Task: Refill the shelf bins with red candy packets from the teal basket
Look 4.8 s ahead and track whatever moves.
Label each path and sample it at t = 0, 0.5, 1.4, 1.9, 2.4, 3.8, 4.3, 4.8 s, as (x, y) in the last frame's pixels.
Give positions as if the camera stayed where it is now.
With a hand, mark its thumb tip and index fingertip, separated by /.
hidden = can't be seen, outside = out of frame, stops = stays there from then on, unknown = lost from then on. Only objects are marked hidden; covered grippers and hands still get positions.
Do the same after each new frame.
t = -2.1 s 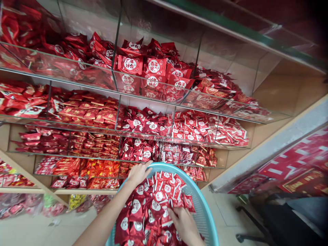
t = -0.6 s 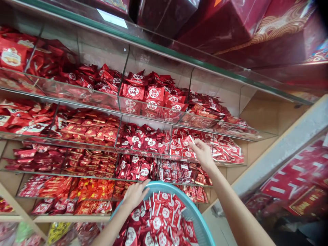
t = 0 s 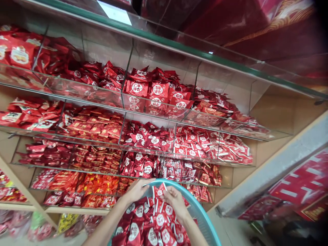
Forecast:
teal plastic basket: (162, 220) (163, 222) (162, 224) (163, 227) (163, 220) (163, 214) stops
red and white candy packet: (162, 191) (158, 191) (161, 191) (169, 199) hidden hidden hidden hidden
left hand: (150, 186)/(156, 180) (153, 189)/(153, 190) (153, 189)/(151, 192) (154, 188)/(150, 192) stops
right hand: (165, 190)/(164, 192) (162, 192)/(163, 195) (170, 187)/(170, 193) (178, 194)/(181, 204) (191, 169)/(191, 175) (194, 155)/(189, 149) (189, 149)/(192, 148) (180, 147)/(185, 148)

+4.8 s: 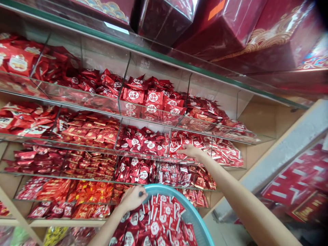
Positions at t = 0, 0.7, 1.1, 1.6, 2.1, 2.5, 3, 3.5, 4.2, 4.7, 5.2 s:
teal plastic basket: (160, 223) (160, 225) (159, 231) (158, 240) (157, 242) (158, 243) (159, 245) (157, 242) (160, 229) (160, 220) (160, 219)
bunch of red and white candy packets: hidden (175, 149) (174, 149) (181, 181) (167, 245) (168, 244) (167, 245) hidden hidden hidden hidden
right hand: (176, 152)/(181, 153) (172, 153)/(177, 151) (171, 152)/(177, 150) (183, 186)/(182, 179) outside/(166, 237) outside/(164, 227) outside/(164, 230) (185, 224)/(188, 217) (184, 155)/(181, 151) (170, 151)/(169, 147) unknown

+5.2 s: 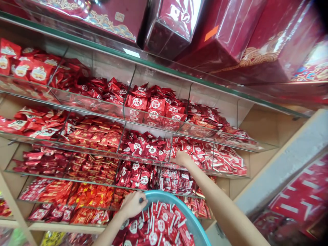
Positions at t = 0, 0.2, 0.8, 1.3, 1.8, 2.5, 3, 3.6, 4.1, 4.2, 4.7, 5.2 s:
teal plastic basket: (160, 227) (160, 227) (159, 227) (159, 230) (160, 240) outside outside outside (158, 245) (159, 244) (159, 234) (159, 221)
bunch of red and white candy packets: hidden hidden (173, 153) (172, 155) (177, 154) (173, 208) (182, 221) (181, 223) hidden hidden hidden hidden

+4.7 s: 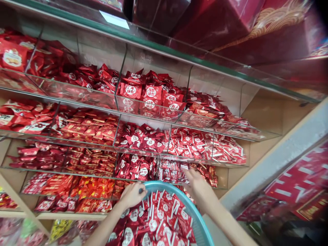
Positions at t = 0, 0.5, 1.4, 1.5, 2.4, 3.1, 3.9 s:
teal plastic basket: (159, 221) (158, 209) (159, 211) stops
right hand: (186, 183)/(180, 168) (189, 131)/(194, 131) (171, 147)/(172, 138) (173, 144)/(172, 139) (173, 138)/(172, 140) (171, 140)/(178, 138) (169, 155)/(165, 150)

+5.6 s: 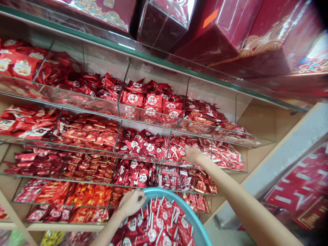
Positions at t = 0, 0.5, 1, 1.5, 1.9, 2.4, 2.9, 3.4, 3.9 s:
right hand: (180, 158)/(185, 150) (176, 161)/(180, 153) (173, 157)/(177, 151) (181, 159)/(175, 150) (170, 160)/(174, 155) (171, 159)/(170, 153) (171, 154)/(171, 151) (175, 155)/(170, 150) (175, 155)/(169, 146)

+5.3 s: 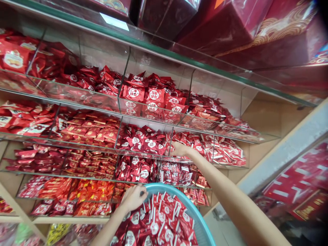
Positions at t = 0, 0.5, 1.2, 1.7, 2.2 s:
teal plastic basket: (161, 223) (161, 229) (159, 239) (158, 243) (158, 242)
bunch of red and white candy packets: hidden (173, 148) (188, 188) (183, 230) (200, 238)

